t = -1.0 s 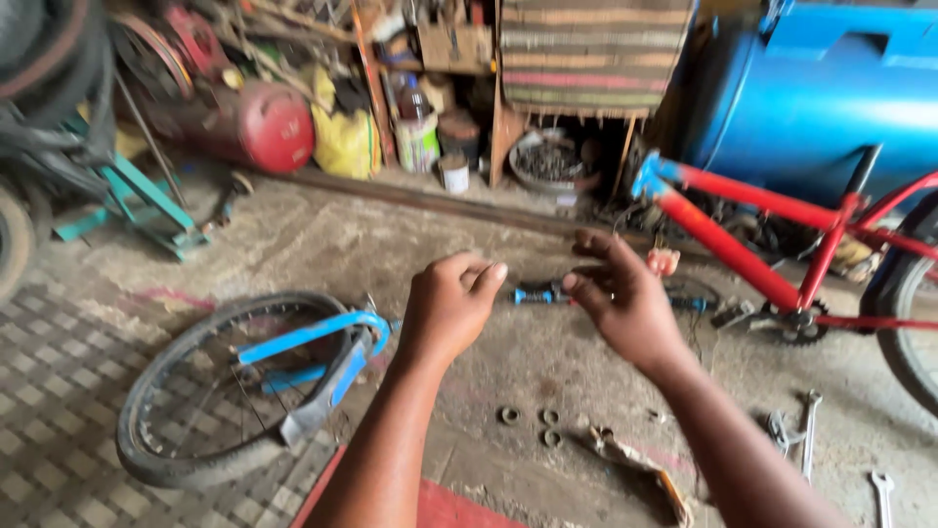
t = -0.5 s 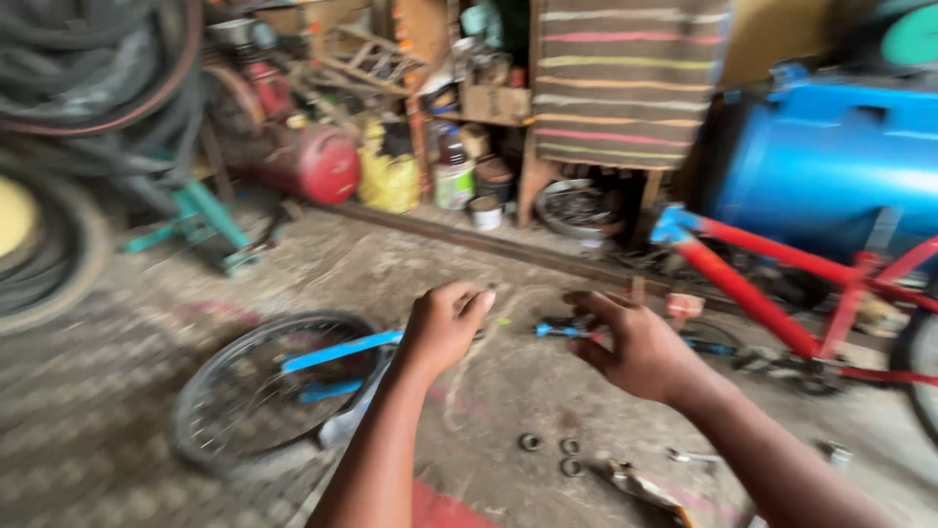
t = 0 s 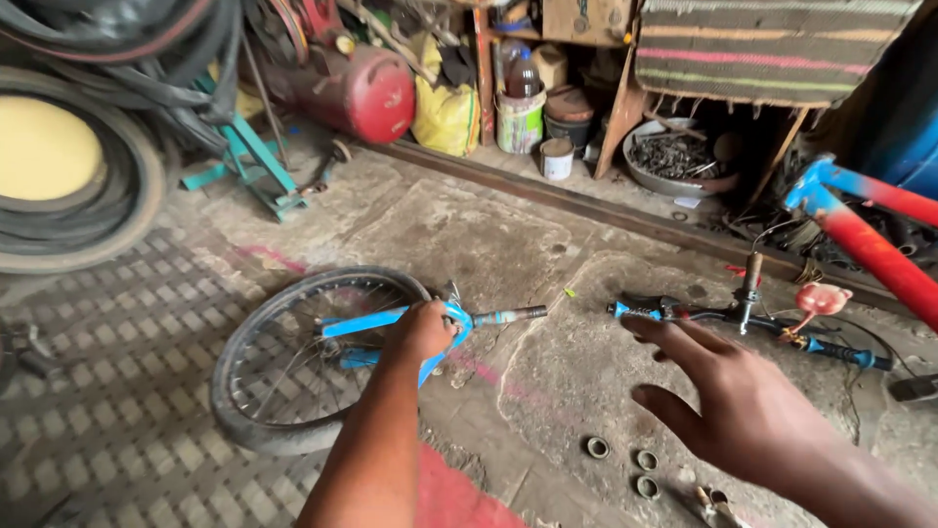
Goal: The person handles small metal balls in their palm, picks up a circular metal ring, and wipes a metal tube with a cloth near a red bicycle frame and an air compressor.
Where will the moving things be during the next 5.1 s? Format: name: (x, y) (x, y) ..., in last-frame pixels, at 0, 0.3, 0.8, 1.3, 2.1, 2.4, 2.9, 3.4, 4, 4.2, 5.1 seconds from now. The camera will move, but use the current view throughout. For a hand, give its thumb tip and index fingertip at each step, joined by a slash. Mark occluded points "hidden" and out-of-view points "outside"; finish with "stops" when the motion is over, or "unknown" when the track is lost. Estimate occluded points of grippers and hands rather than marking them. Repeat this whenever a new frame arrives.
bicycle front wheel with blue fork: (337, 356) (356, 352) (357, 348) (533, 371) outside outside outside outside outside outside outside
left hand: (453, 324)/(445, 313) (455, 317)/(450, 292) (434, 319)/(436, 316) (502, 299)/(525, 267) (927, 465)/outside outside outside outside outside outside outside
right hand: (636, 397)/(634, 323) (670, 406)/(658, 337) (722, 406)/(716, 338) (776, 384)/(833, 257) outside outside outside outside outside outside outside

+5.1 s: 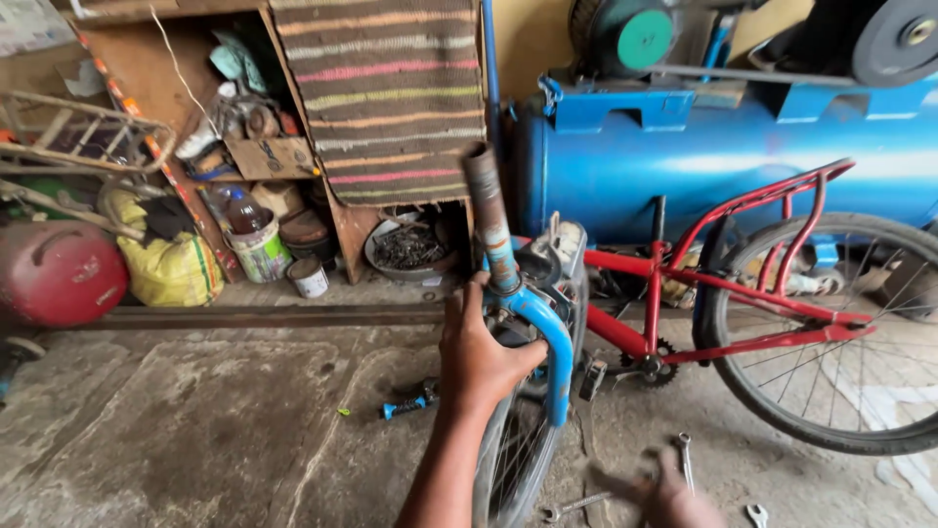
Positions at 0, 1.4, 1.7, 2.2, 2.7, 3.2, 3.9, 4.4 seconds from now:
bicycle front wheel with blue fork: (531, 359) outside outside outside outside outside outside outside
greasy beige cloth: hidden (775, 453) (763, 444) (532, 455) outside outside (518, 520) (525, 485)
left hand: (544, 336)/(489, 272) outside/(520, 508) outside/(540, 483) (493, 481)/(506, 488) (526, 518)/(522, 471) (533, 523)/(513, 478) outside/(556, 508) outside/(546, 496)
right hand: (630, 508)/(636, 473) (813, 469)/(899, 317) (789, 496)/(867, 350) outside/(658, 507) outside/(595, 384) outside/(573, 383) outside/(582, 405) (509, 521)/(580, 387)

